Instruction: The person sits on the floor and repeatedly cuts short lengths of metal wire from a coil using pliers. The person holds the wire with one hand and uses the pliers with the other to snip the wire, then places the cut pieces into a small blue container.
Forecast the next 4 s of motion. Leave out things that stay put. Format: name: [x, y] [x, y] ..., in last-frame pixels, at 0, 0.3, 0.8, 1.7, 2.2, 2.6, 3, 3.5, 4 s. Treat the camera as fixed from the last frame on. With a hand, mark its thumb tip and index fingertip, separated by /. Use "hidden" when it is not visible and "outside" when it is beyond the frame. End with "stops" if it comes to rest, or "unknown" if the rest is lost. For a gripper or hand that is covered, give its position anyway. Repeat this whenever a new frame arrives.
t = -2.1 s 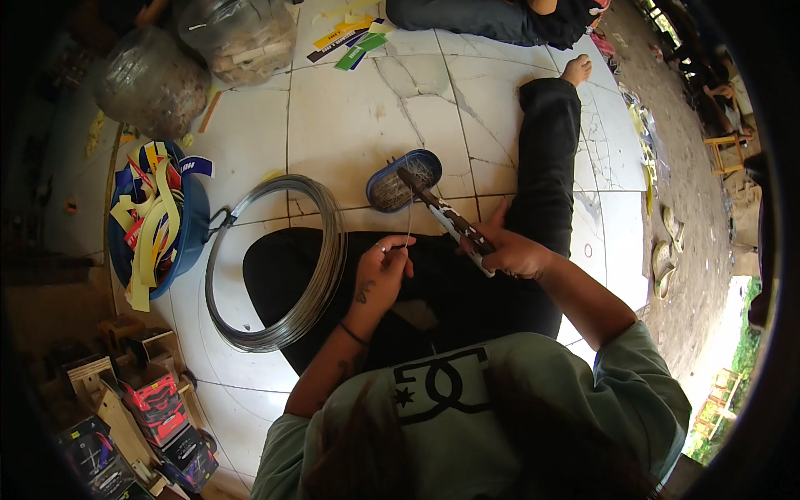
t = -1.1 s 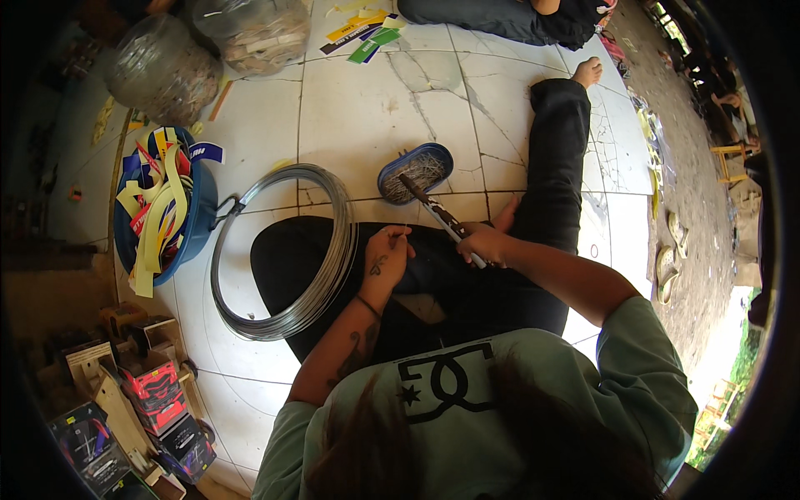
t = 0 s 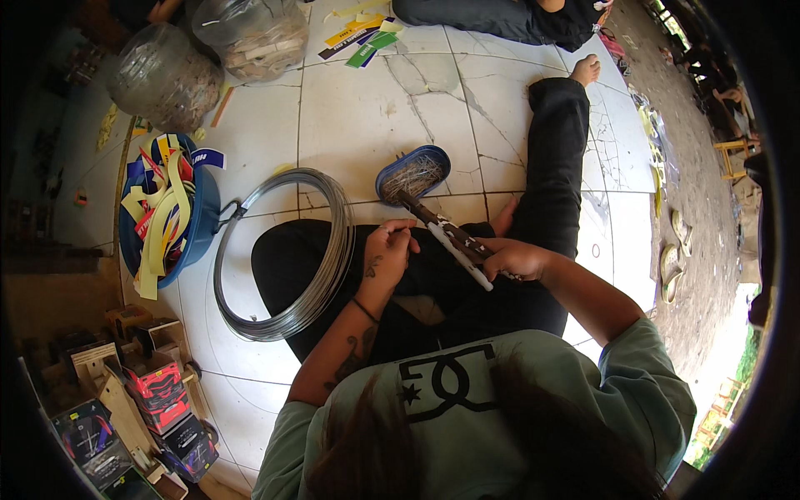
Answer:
metal cutting pliers: [444, 231] [443, 228] [446, 217] [449, 227] [447, 243] [442, 249] [449, 252] [479, 214] [473, 185]
left hand: [406, 229]/[414, 223] [406, 228]/[414, 224] [403, 237]/[413, 240] [388, 241]/[393, 246] [385, 240]/[392, 243] [384, 239]/[390, 241] [384, 235]/[389, 237] [384, 233]/[389, 234] [395, 220]/[401, 223]
right hand: [486, 276]/[460, 258] [479, 275]/[452, 246] [470, 260]/[463, 254] [456, 260]/[446, 256] [447, 282]/[435, 272] [438, 287]/[429, 277] [444, 288]/[435, 281] [482, 280]/[468, 227] [471, 250]/[462, 232]

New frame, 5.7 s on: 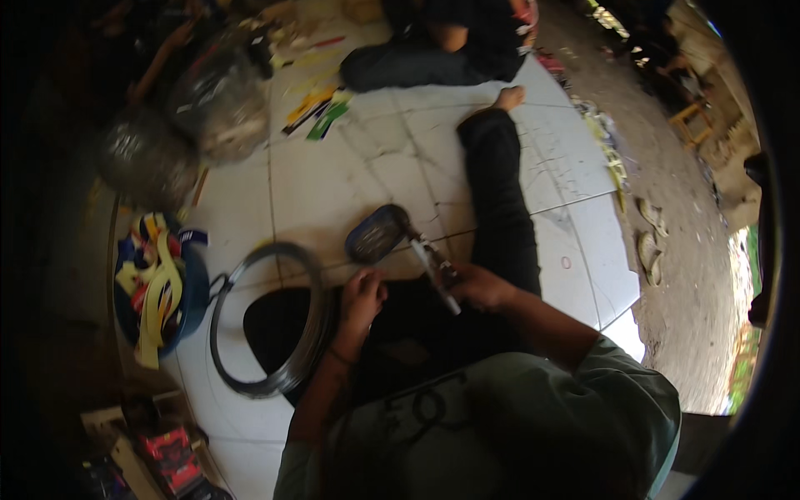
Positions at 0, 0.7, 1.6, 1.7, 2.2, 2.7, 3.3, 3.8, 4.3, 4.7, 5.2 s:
metal cutting pliers: [426, 252] [410, 255] [411, 266] [409, 265] [413, 263] [409, 269] [409, 272] [411, 261] [414, 260] [407, 271] [410, 268]
left hand: [377, 274]/[384, 274] [381, 281]/[391, 280] [378, 281]/[386, 284] [379, 281]/[385, 282] [373, 265]/[380, 268] [378, 267]/[387, 271] [379, 271]/[387, 273] [377, 290]/[380, 292] [371, 287]/[376, 290] [375, 286]/[380, 287] [374, 294]/[380, 300]
right hand: [451, 298]/[438, 284] [453, 290]/[441, 283] [428, 293]/[430, 288] [428, 293]/[430, 286] [443, 288]/[432, 284] [447, 299]/[430, 286] [434, 299]/[427, 297] [425, 288]/[427, 285] [440, 286]/[424, 280] [442, 298]/[427, 292] [435, 296]/[428, 289]

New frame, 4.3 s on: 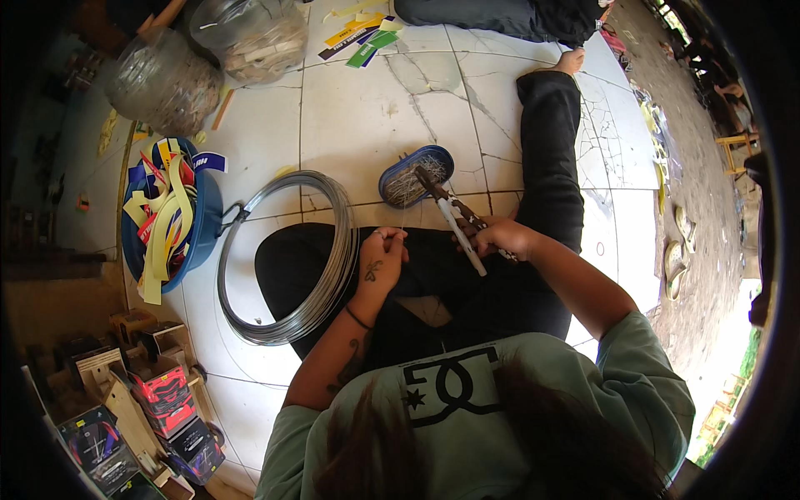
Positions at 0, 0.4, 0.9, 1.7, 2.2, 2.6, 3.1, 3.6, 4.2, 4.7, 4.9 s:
left hand: [401, 234]/[405, 238] [406, 234]/[410, 235] [403, 242]/[408, 250] [400, 230]/[403, 226] [406, 228]/[410, 221] [405, 232]/[409, 235] [406, 233]/[409, 237] [407, 229]/[411, 232] [404, 237]/[406, 244] [404, 227]/[407, 232] [406, 227]/[409, 231]

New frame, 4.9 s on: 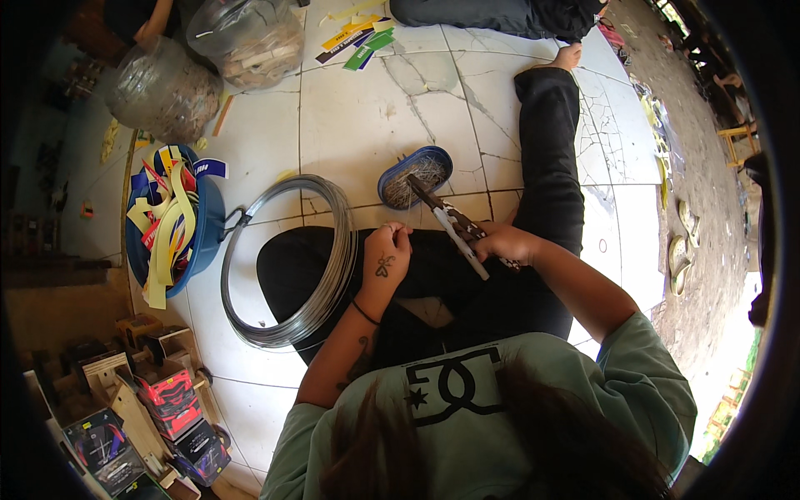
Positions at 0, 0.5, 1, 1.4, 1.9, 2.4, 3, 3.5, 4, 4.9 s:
metal cutting pliers: [449, 219] [446, 223] [440, 217] [447, 222] [437, 230] [439, 217] [432, 227] [428, 236] [438, 216] hidden
left hand: [405, 228]/[409, 233] [408, 233]/[410, 239] [404, 231]/[406, 238] [400, 223]/[406, 232] [404, 224]/[409, 231] [397, 224]/[396, 231] [391, 214]/[397, 218] [393, 218]/[398, 222] [392, 222]/[391, 226] [219, 467]/[214, 451]
right hand: [477, 255]/[465, 246] [467, 255]/[461, 249] [453, 248]/[455, 240] [476, 258]/[460, 246] [455, 266]/[450, 259] [448, 256]/[448, 243] [460, 271]/[440, 250] [439, 273]/[433, 262] [444, 251]/[441, 238] [402, 199]/[403, 154]

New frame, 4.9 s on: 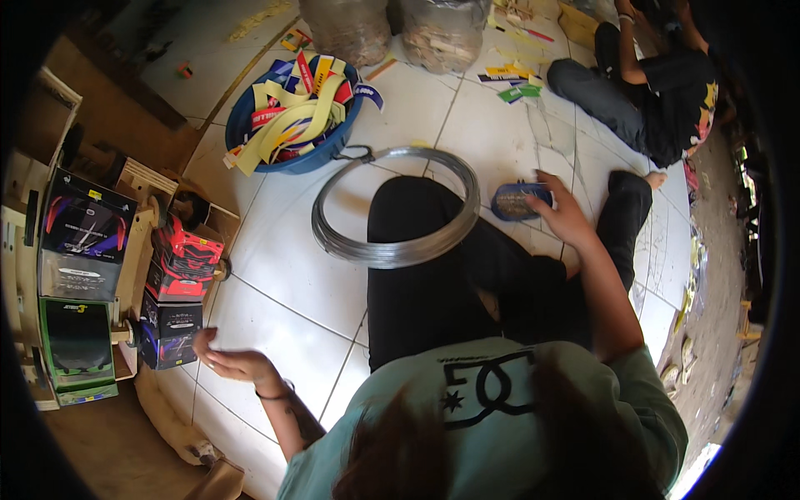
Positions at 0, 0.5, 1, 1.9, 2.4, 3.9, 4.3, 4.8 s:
coil of silver wire: [395, 206] [397, 209] [397, 213] [443, 181] [456, 201] [470, 212] [467, 210] [470, 222]
left hand: [208, 350]/[211, 332] [243, 396]/[258, 350] [312, 200]/[317, 207] [292, 136]/[308, 138] [303, 130]/[321, 129] [364, 166]/[350, 132] [336, 157]/[337, 137] [318, 135]/[327, 146]
right hand: [530, 200]/[539, 173] [448, 173]/[462, 155] [437, 170]/[448, 171] [547, 166]/[543, 148] [553, 177]/[557, 167] [605, 185]/[608, 177] [566, 184]/[559, 162] [585, 211]/[579, 183]

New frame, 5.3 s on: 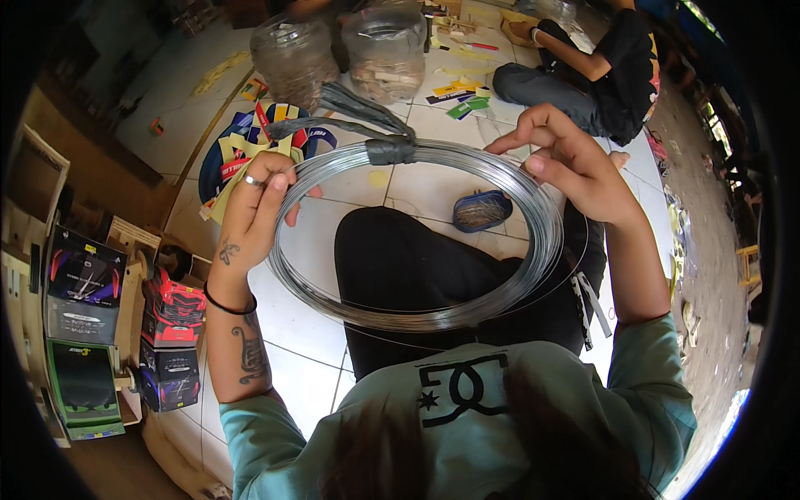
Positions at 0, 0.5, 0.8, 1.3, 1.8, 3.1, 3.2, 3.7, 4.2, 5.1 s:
coil of silver wire: [415, 235] [389, 226] [374, 222] [367, 238] [367, 245] [380, 273] stops
left hand: [281, 172]/[292, 181] [301, 198]/[280, 158] [296, 188]/[284, 154] [301, 200]/[296, 182] [303, 212]/[299, 196] [464, 309]/[448, 281] [488, 316]/[469, 281] [493, 353]/[497, 349] [317, 419]/[317, 416] [476, 288]/[461, 275]
right hand: [530, 163]/[519, 162] [549, 120]/[549, 123] [583, 110]/[581, 117] [570, 148]/[567, 149] [488, 97]/[493, 101] [632, 71]/[622, 68] [620, 65]/[607, 61] [595, 45]/[589, 46] [546, 82]/[540, 87] [461, 240]/[452, 247]

